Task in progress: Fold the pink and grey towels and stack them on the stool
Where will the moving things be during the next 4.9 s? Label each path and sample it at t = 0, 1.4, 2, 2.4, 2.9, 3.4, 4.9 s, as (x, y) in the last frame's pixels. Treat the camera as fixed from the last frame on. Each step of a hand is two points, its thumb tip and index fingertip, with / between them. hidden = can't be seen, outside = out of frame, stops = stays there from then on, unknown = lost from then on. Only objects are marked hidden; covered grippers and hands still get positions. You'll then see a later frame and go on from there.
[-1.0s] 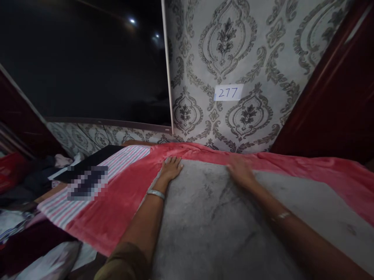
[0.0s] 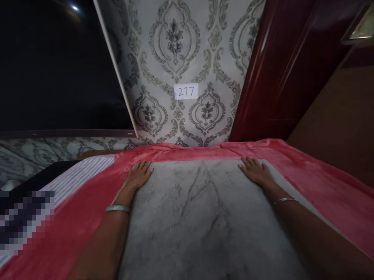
grey towel: (202, 210) (202, 210) (202, 210) (202, 210) (202, 210) (202, 210) (208, 236)
left hand: (151, 169)/(149, 162) (169, 190)/(168, 177) (173, 193)/(173, 181) (217, 228)/(212, 201) (239, 258)/(229, 220) (148, 239)/(143, 215) outside
right hand: (239, 165)/(241, 158) (265, 188)/(263, 176) (275, 193)/(270, 180) (252, 216)/(245, 195) (250, 224)/(242, 202) (253, 229)/(245, 205) unknown

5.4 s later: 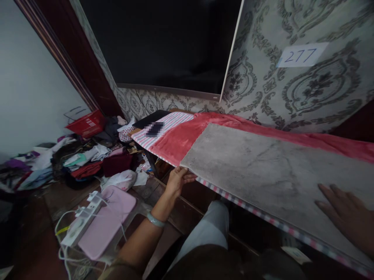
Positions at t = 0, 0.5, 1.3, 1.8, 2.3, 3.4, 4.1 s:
grey towel: (275, 171) (276, 169) (261, 167) (258, 174) (260, 175) (268, 168) (270, 170)

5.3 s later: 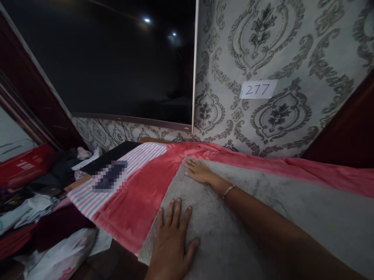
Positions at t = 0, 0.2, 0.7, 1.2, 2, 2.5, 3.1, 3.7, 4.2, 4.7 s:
left hand: (193, 239)/(193, 209) (191, 236)/(191, 208) (192, 231)/(190, 206) (195, 230)/(190, 204) (240, 266)/(232, 227) (269, 249)/(261, 216) (254, 199)/(254, 185) (236, 170)/(235, 161) (268, 182)/(265, 173) (282, 179)/(281, 170)
right hand: (185, 173)/(183, 163) (186, 166)/(185, 158) (217, 175)/(214, 165) (240, 184)/(237, 171) (306, 255)/(290, 222) (307, 239)/(297, 210) (309, 243)/(298, 216) (310, 244)/(299, 216) (312, 241)/(301, 215) (314, 242)/(302, 214)

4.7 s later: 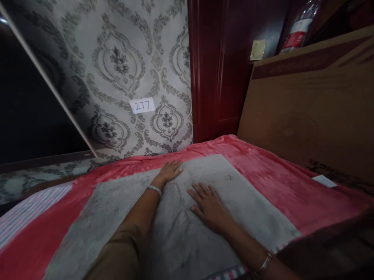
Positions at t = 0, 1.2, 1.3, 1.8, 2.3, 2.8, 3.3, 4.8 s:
left hand: (181, 170)/(182, 163) (183, 174)/(182, 166) (169, 176)/(168, 168) (127, 187)/(126, 181) (119, 192)/(116, 185) (118, 189)/(116, 183) (148, 209)/(148, 195) outside/(203, 266)
right hand: (191, 207)/(187, 191) (208, 165)/(209, 158) (208, 165)/(210, 158) (207, 165)/(209, 159) (123, 196)/(123, 186) (194, 172)/(196, 165) (177, 205)/(177, 190) (221, 270)/(206, 253)

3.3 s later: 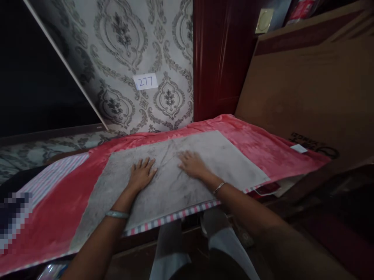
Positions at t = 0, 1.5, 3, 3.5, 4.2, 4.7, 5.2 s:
grey towel: (172, 175) (172, 175) (172, 175) (172, 175) (176, 166) (182, 165) (183, 162)
left hand: (155, 169)/(154, 160) (190, 208)/(197, 199) (189, 201)/(197, 195) (193, 189)/(198, 194) (209, 130)/(208, 132) (213, 128)/(211, 130) (213, 128)/(212, 129)
right hand: (179, 166)/(178, 156) (210, 201)/(200, 192) (255, 184)/(244, 174) (239, 171)/(236, 164) (264, 171)/(254, 166) (266, 173)/(257, 166) (268, 172)/(258, 166)

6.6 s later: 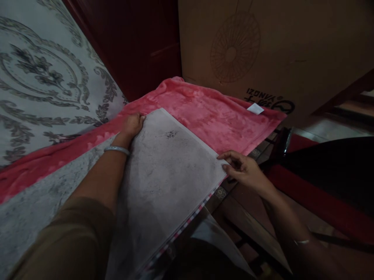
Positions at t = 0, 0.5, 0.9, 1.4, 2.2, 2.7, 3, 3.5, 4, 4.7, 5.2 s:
grey towel: (114, 191) (113, 194) (107, 205) (91, 235) (91, 235) (91, 235) (91, 235) (90, 252) outside outside hidden
left hand: (143, 118)/(144, 119) (136, 124)/(136, 125) (149, 142)/(145, 128) (149, 162)/(145, 145) (132, 182)/(127, 167) (66, 243)/(62, 220) outside outside outside outside unknown
right hand: (223, 166)/(218, 160) (223, 166)/(218, 159) (223, 166)/(218, 159) (199, 160)/(193, 148) (175, 160)/(168, 146) (179, 162)/(172, 149) (180, 163)/(173, 150) (179, 164)/(172, 151) (180, 165)/(173, 150) (182, 166)/(175, 147) (133, 180)/(130, 176)

